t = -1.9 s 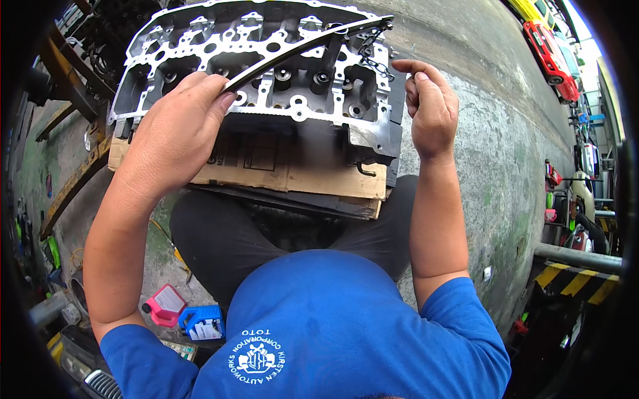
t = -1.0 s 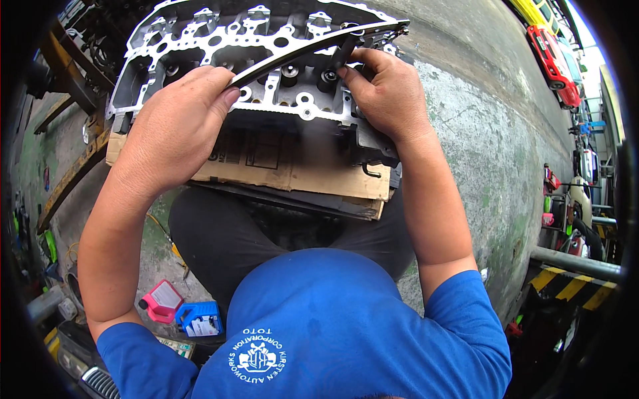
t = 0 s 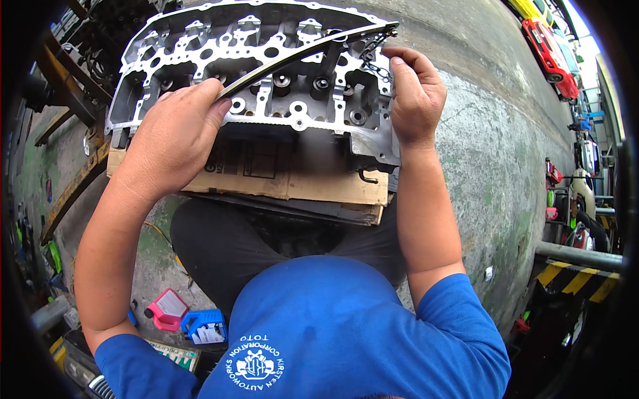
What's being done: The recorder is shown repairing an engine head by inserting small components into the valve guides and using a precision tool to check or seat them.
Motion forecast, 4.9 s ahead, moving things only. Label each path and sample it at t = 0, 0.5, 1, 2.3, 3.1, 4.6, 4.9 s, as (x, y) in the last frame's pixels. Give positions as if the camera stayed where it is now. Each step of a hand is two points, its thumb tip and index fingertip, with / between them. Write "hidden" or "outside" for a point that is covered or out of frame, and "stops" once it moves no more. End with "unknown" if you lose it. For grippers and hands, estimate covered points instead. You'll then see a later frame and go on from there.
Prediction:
metal valve spring compressor lever with chain: (295, 54) (295, 55) (295, 51) (288, 55) (292, 58) (282, 53) (285, 64)
thin metal pick: hidden hidden hidden (393, 53) (355, 64) hidden (348, 83)
left hand: (223, 102)/(210, 108) (219, 108)/(208, 113) (224, 98)/(204, 108) (223, 102)/(209, 101) (205, 111)/(208, 101) (178, 119)/(191, 102) (208, 123)/(210, 111)
right hand: (394, 59)/(384, 50) (356, 58)/(366, 50) (359, 45)/(367, 47) (402, 61)/(389, 58) (370, 59)/(368, 49) (343, 87)/(344, 81) (358, 81)/(359, 77)

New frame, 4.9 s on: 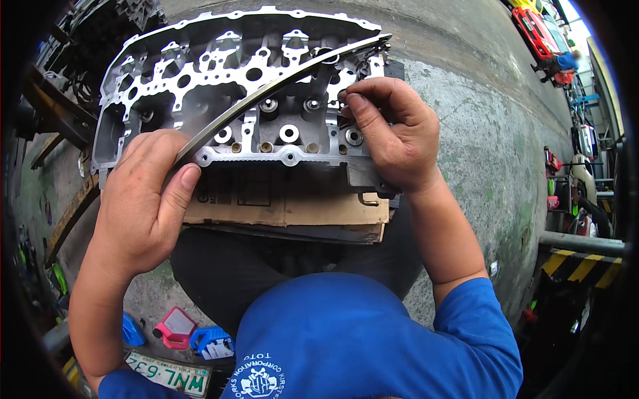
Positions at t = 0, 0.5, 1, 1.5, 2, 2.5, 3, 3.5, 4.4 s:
metal valve spring compressor lever with chain: (268, 88) (273, 99) (286, 112) stops
thin metal pick: (340, 103) (333, 106) (333, 109) (327, 111) stops
left hand: (189, 166)/(191, 149) (181, 172)/(191, 152) (188, 187)/(189, 172) (190, 183)/(192, 168) (201, 181)/(199, 166) (204, 183)/(203, 166) (206, 178)/(205, 163) stops
right hand: (352, 100)/(352, 95) (349, 115)/(350, 107) (349, 124)/(349, 113) (345, 127)/(343, 117) stops

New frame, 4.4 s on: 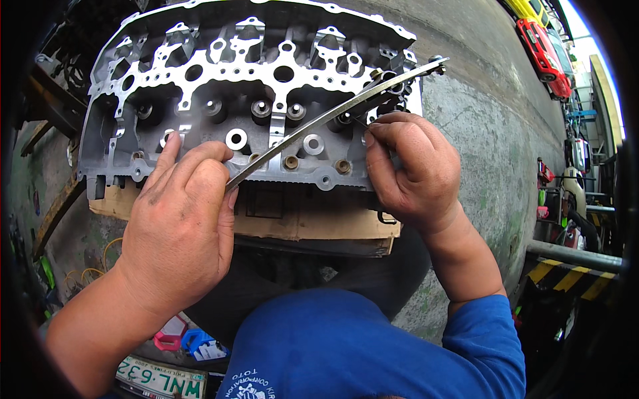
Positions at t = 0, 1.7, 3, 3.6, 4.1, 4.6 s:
metal valve spring compressor lever with chain: (321, 119) (312, 100) (311, 102) (308, 91) (310, 82) (297, 78)
thin metal pick: (360, 122) (362, 105) hidden hidden hidden hidden
left hand: (222, 195)/(222, 172) (214, 176)/(205, 172) (216, 179)/(199, 183) (206, 176)/(196, 173) (199, 178)/(188, 180) (174, 178)/(165, 177)
right hand: (375, 140)/(378, 135) (369, 108)/(365, 93) (366, 109)/(369, 91) (409, 89)/(402, 73) (375, 85)/(385, 69) (373, 60)/(371, 56)

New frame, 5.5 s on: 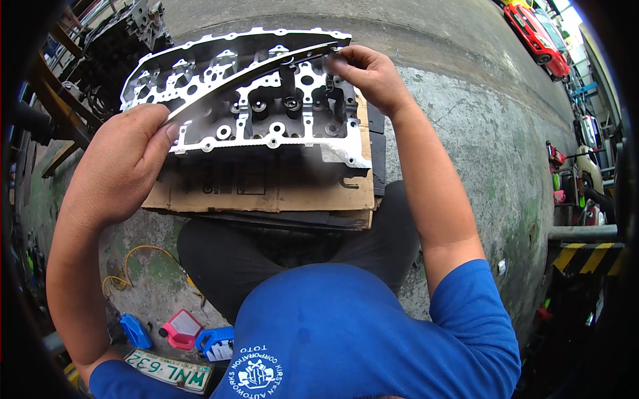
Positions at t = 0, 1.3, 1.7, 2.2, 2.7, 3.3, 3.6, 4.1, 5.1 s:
metal valve spring compressor lever with chain: (246, 72) (237, 87) (242, 58) (317, 1) outside (218, 69) (224, 80) (235, 63) (227, 61)
left hand: (170, 128)/(154, 140) (161, 137)/(144, 149) (150, 81)/(129, 84) unknown
right hand: (328, 70)/(331, 63) (318, 105)/(321, 94) (338, 78)/(342, 64) (399, 20)/(398, 9) (273, 72)/(275, 44) (340, 67)/(334, 58) (345, 93)/(337, 92) (348, 87)/(349, 79) (378, 185)/(381, 181)

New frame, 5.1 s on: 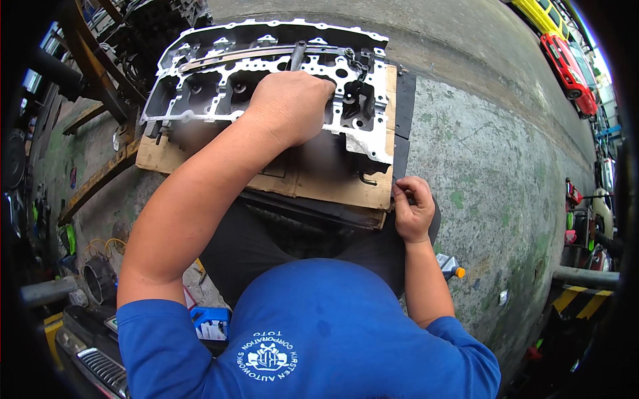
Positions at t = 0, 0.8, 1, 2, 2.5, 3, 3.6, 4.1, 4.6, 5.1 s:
left hand: (309, 101)/(317, 93) (315, 99)/(316, 97) (323, 96)/(324, 90) (314, 95)/(320, 90) (315, 95)/(321, 87) (328, 96)/(333, 94) (314, 93)/(316, 91) (298, 73)/(297, 70) (301, 92)/(296, 97) (305, 81)/(305, 81)

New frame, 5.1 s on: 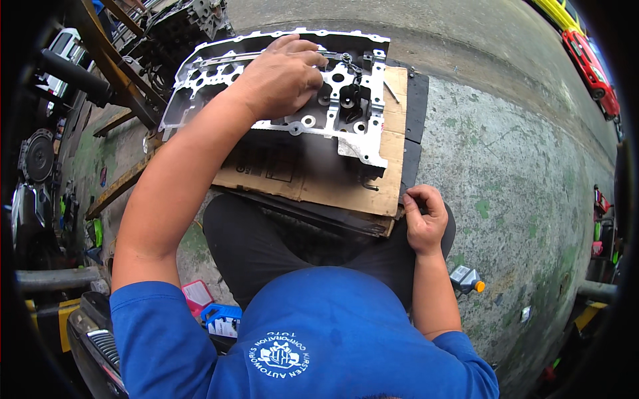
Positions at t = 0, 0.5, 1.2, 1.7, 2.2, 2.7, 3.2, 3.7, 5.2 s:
left hand: (309, 87)/(309, 88) (244, 133)/(252, 116) (318, 101)/(319, 95) (324, 103)/(322, 99) (321, 103)/(321, 102) (322, 101)/(318, 98) (317, 101)/(319, 101) (327, 100)/(320, 99) (327, 99)/(329, 95)
right hand: (406, 198)/(409, 196) (406, 197)/(410, 195) (406, 197)/(409, 195) (403, 197)/(406, 195) (402, 198)/(405, 196) (403, 198)/(406, 196) (403, 198)/(405, 195) (403, 198)/(406, 196) (421, 184)/(425, 182)

